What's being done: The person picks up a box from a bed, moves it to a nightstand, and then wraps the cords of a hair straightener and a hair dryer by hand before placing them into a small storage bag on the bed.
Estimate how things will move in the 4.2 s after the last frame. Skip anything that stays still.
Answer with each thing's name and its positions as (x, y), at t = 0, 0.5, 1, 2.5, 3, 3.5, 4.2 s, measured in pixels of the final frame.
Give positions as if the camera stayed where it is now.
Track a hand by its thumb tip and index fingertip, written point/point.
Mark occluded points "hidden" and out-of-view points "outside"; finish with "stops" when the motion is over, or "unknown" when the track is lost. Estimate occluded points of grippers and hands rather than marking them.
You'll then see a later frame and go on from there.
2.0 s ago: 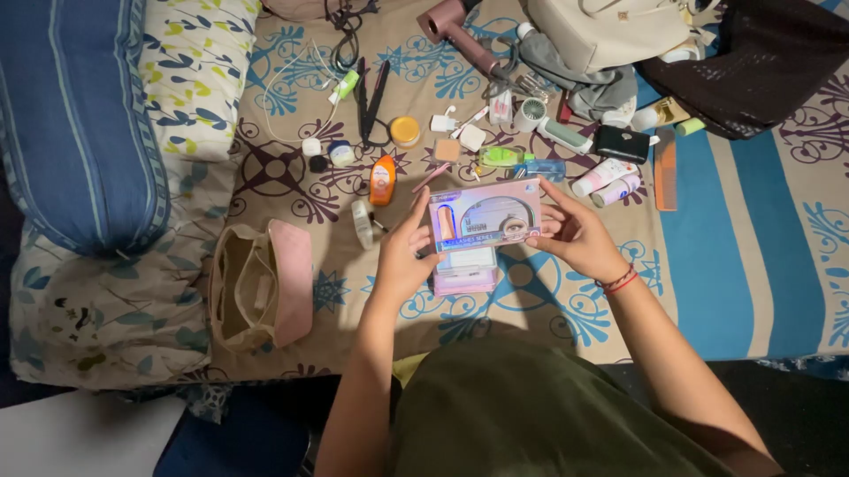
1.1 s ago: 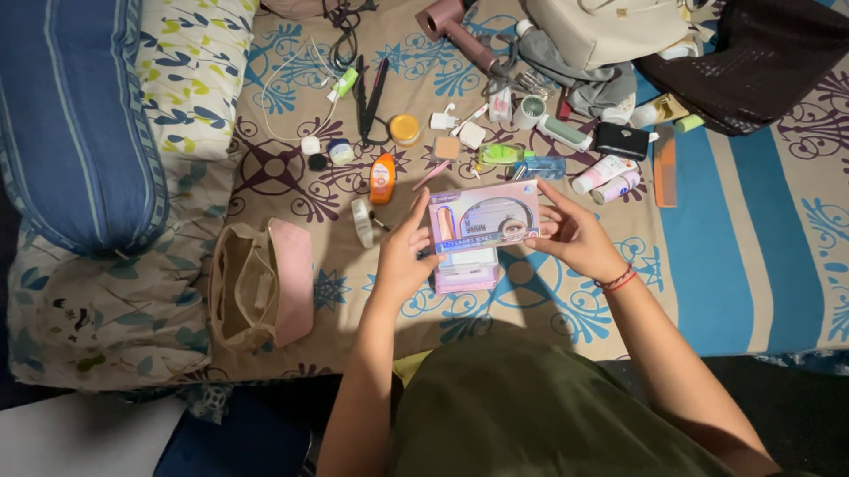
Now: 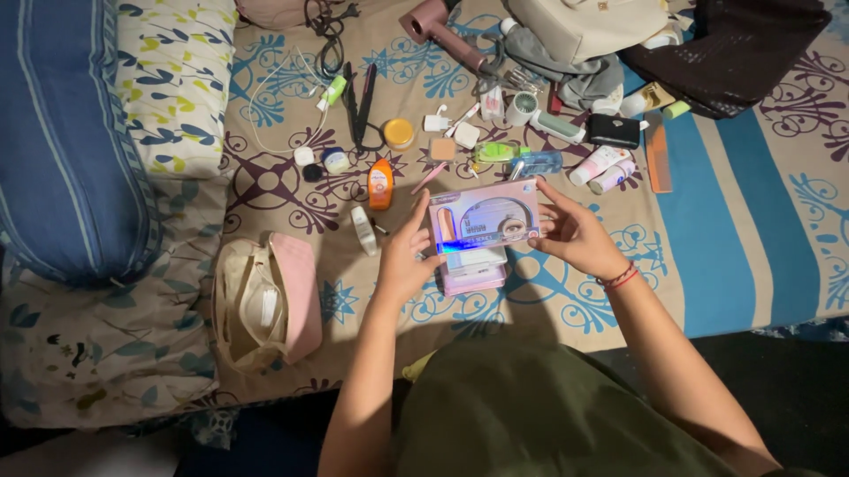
pink holographic eyelash box: (484, 215) (482, 217) (481, 214) (473, 245) (476, 255) (482, 246) (496, 221)
stack of pink and white flat boxes: (474, 268) (474, 268) (474, 268) (474, 268) (462, 261) (467, 253) (484, 234)
left hand: (444, 261)/(425, 190) (444, 261)/(425, 193) (442, 259)/(423, 195) (441, 214)/(443, 198) (416, 236)/(426, 255) (453, 224)/(455, 236) (459, 204)/(475, 207)
right hand: (532, 248)/(537, 179) (539, 230)/(534, 181) (539, 229)/(530, 179) (492, 272)/(503, 270) (512, 225)/(493, 248) (504, 217)/(482, 234) (526, 185)/(495, 212)

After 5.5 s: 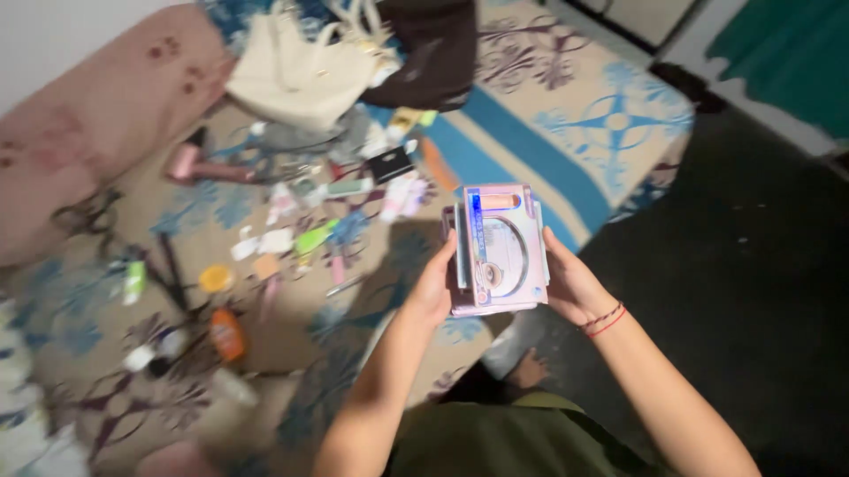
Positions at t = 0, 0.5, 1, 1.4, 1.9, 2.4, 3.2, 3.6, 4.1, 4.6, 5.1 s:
pink holographic eyelash box: (503, 245) (697, 167) (776, 39) outside outside outside outside outside outside outside outside
stack of pink and white flat boxes: (490, 266) (743, 144) outside outside outside outside outside outside outside outside outside
left hand: (466, 227)/(484, 231) (687, 116)/(699, 136) outside/(777, 15) outside outside outside outside outside outside outside outside
right hand: (533, 220)/(500, 236) (778, 129)/(721, 145) outside/(814, 1) outside outside outside outside outside outside outside outside

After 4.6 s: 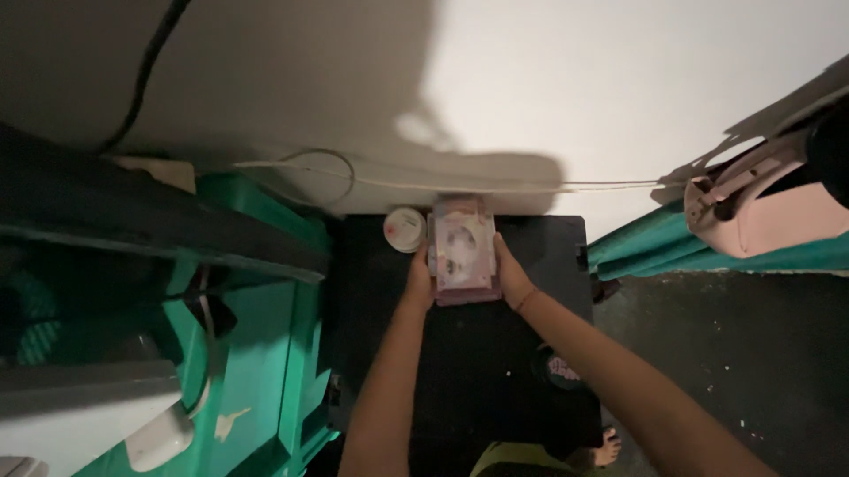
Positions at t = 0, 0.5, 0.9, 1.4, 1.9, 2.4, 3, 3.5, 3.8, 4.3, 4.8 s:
pink holographic eyelash box: (463, 245) (471, 304) (478, 298) (474, 256) (465, 247) (459, 241) (463, 248) stops
left hand: (433, 236)/(449, 237) (428, 287)/(441, 285) (433, 283)/(433, 274) (436, 269)/(430, 250) (436, 283)/(416, 261) (455, 308)/(429, 266) (446, 297)/(430, 267) (457, 306)/(417, 247) (411, 247)/(424, 237) (428, 252)/(425, 237) (416, 287)/(415, 274)
right hand: (480, 227)/(470, 232) (465, 303)/(492, 242) (476, 295)/(504, 269) (479, 233)/(484, 249) (474, 248)/(490, 218) (437, 269)/(433, 253) (475, 322)/(471, 311) (496, 287)/(492, 289) (497, 255)/(493, 244) (487, 251)/(489, 233) (526, 261)/(523, 243)

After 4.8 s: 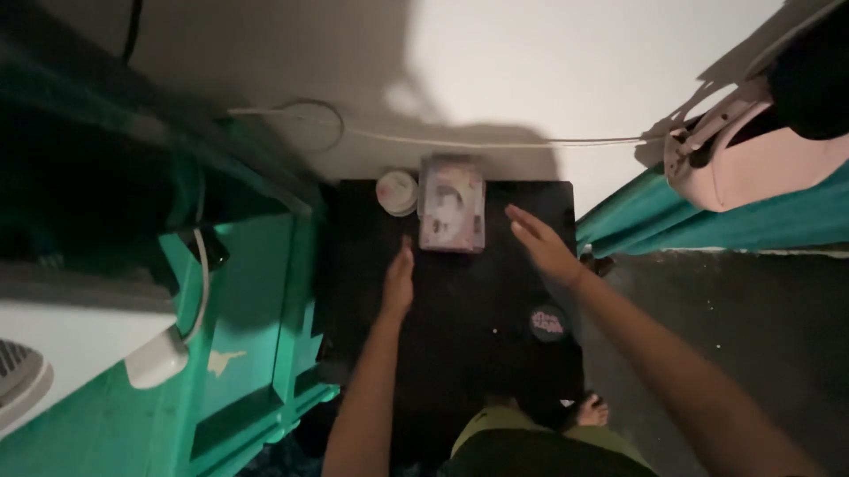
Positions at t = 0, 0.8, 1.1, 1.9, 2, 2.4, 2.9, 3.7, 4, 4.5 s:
small black jar with pink lettering: (547, 322) (555, 331) (554, 328) (529, 318) (517, 314) (439, 287) (392, 195) (393, 181) stops
left hand: (408, 250)/(408, 239) (555, 353)/(515, 297) (551, 341)/(514, 300) (532, 331)/(498, 293) (518, 331)/(484, 292) (446, 308)/(409, 268) (402, 217)/(366, 183) (399, 204)/(366, 172) (415, 233)/(380, 207) (462, 337)/(422, 322)
right hand: (515, 221)/(513, 206) (557, 350)/(547, 282) (552, 341)/(542, 282) (534, 335)/(523, 281) (524, 331)/(511, 277) (445, 310)/(432, 250) (406, 218)/(395, 170) (413, 194)/(407, 159) (449, 214)/(448, 172) (513, 294)/(502, 245)

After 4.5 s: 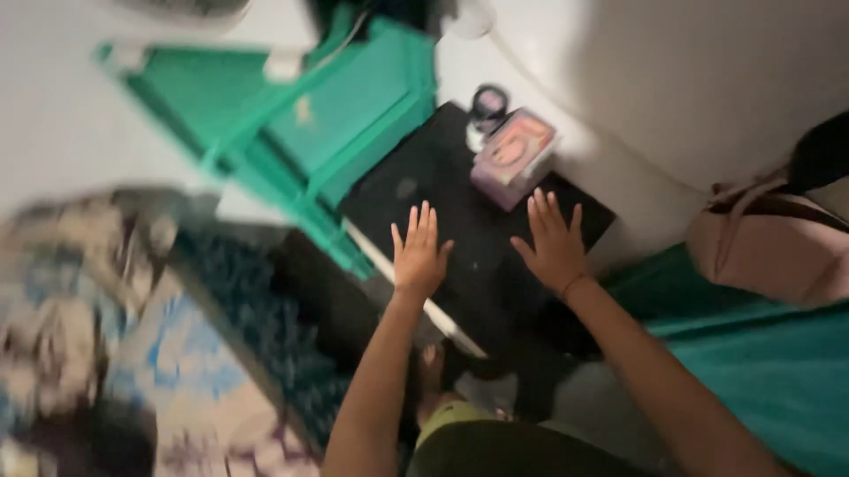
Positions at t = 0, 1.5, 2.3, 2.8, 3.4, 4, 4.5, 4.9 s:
left hand: (452, 244)/(434, 210) outside outside outside outside outside outside outside
right hand: (510, 238)/(530, 198) outside outside outside outside outside outside outside

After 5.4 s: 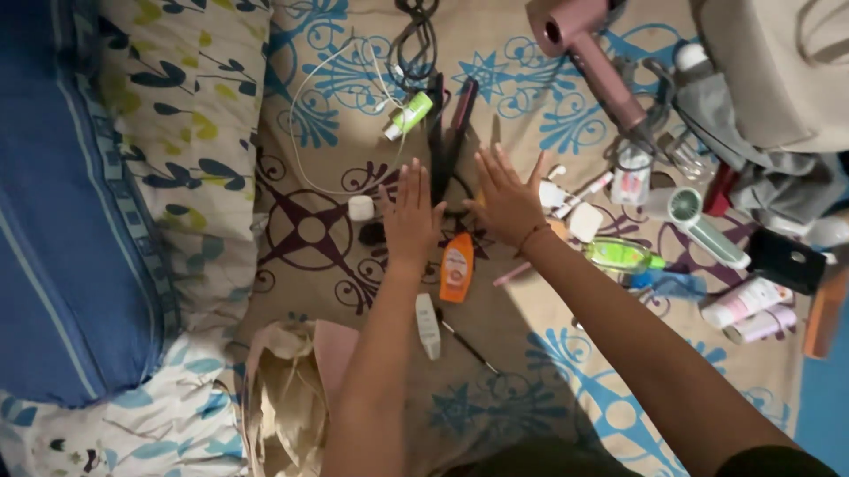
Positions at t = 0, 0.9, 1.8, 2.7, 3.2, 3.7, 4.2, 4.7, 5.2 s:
black and pink hair straightener: (448, 136) (450, 126) (633, 402) outside outside outside outside outside outside
left hand: (449, 203)/(425, 167) (425, 182)/(401, 148) (540, 307)/(558, 292) outside/(657, 471) outside outside outside outside outside
right hand: (459, 201)/(474, 154) (431, 159)/(471, 144) (629, 442)/(662, 410) outside outside outside outside outside outside

